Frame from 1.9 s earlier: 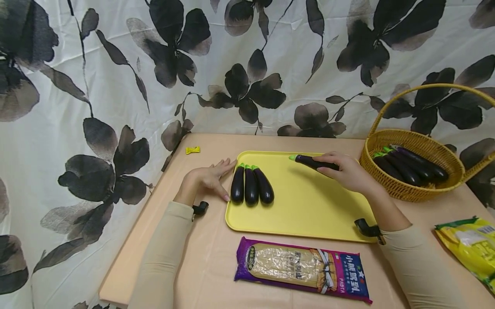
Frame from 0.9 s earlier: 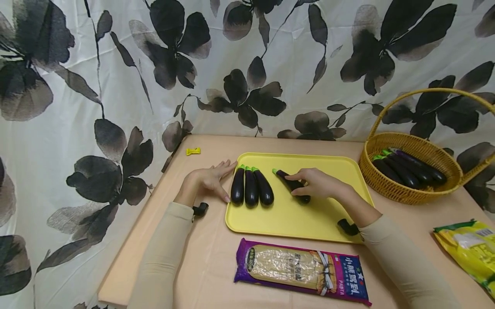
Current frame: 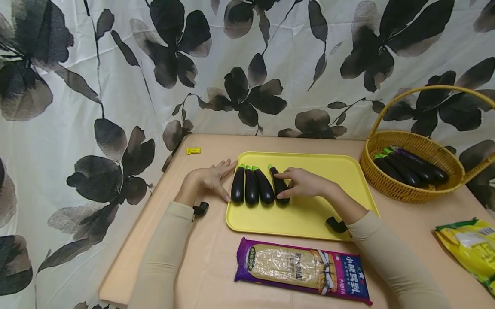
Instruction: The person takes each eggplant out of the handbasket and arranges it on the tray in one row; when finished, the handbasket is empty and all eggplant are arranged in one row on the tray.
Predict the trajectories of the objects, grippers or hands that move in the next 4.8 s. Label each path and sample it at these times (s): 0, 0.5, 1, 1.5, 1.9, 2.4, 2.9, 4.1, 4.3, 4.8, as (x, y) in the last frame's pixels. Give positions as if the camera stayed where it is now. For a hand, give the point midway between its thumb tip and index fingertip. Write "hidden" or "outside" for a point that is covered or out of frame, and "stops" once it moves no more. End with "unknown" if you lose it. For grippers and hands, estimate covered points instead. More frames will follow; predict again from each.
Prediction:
dark eggplant with green stem: (389, 169) (389, 169) (389, 169) (389, 169) (389, 169) (389, 169) (389, 169) (386, 164) (385, 163) (388, 155)
right hand: (275, 187) (276, 187) (301, 156) (344, 136) (364, 133) (377, 136) (382, 146) (382, 155) (382, 155) (385, 143)

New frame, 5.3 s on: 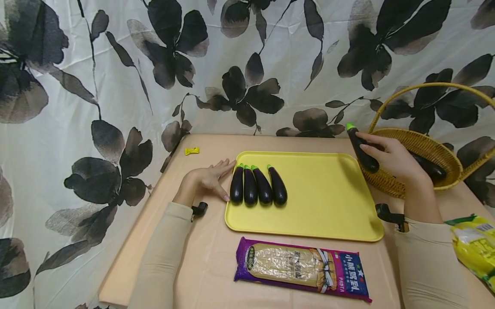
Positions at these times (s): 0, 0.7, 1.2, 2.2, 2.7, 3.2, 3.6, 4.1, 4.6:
dark eggplant with green stem: (363, 150) (334, 154) (319, 160) (301, 177) (298, 184) (293, 187) stops
right hand: (359, 139) (328, 149) (313, 155) (296, 175) (292, 182) stops

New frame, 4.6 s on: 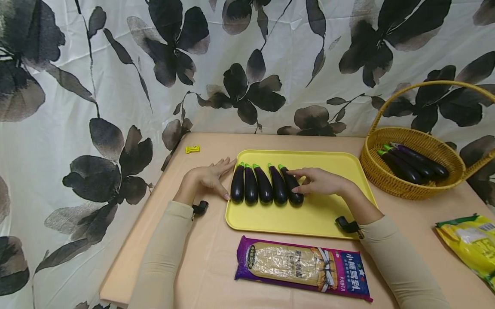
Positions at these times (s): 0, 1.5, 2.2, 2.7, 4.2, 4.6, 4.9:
dark eggplant with green stem: (403, 167) (403, 167) (403, 167) (403, 167) (395, 160) (398, 149) (388, 143)
right hand: (290, 182) (369, 136) (392, 138) (397, 143) (396, 153) (401, 139) (390, 134)

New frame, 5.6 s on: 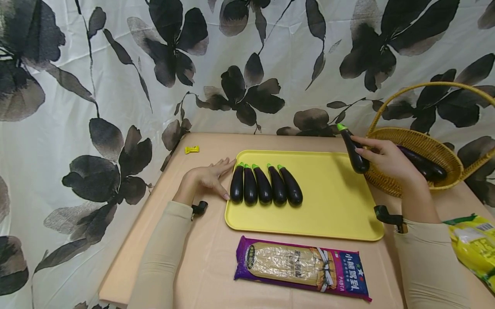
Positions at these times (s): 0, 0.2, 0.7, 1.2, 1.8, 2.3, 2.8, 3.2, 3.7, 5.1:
dark eggplant with green stem: (354, 150) (350, 151) (328, 164) (313, 180) (308, 186) (306, 184) (307, 180) stops
right hand: (355, 142) (349, 144) (325, 158) (308, 175) (304, 179) (302, 178) (308, 169) (334, 147) (360, 136) (401, 147)

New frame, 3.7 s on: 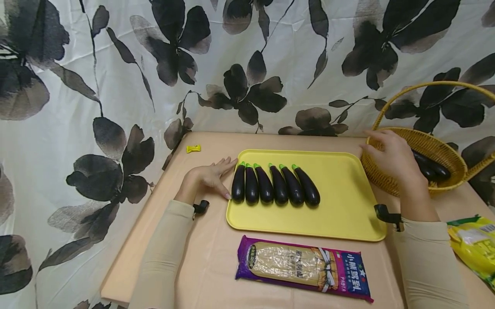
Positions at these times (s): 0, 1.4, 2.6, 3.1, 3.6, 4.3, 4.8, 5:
dark eggplant with green stem: (417, 167) (406, 157) (392, 145) (378, 139) (359, 142) (342, 154) (334, 163) (332, 168)
right hand: (363, 136) (403, 147) (383, 135) (371, 130) (351, 136) (334, 148) (327, 159) (324, 164)

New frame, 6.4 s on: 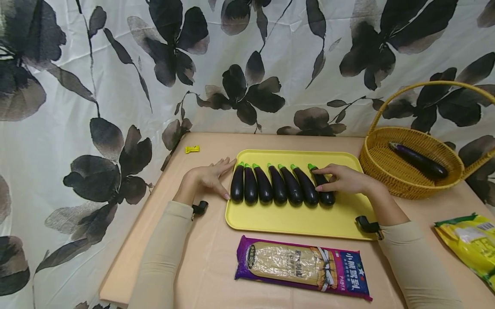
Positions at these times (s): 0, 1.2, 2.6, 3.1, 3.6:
right hand: (315, 181) (338, 149) (408, 147) unknown

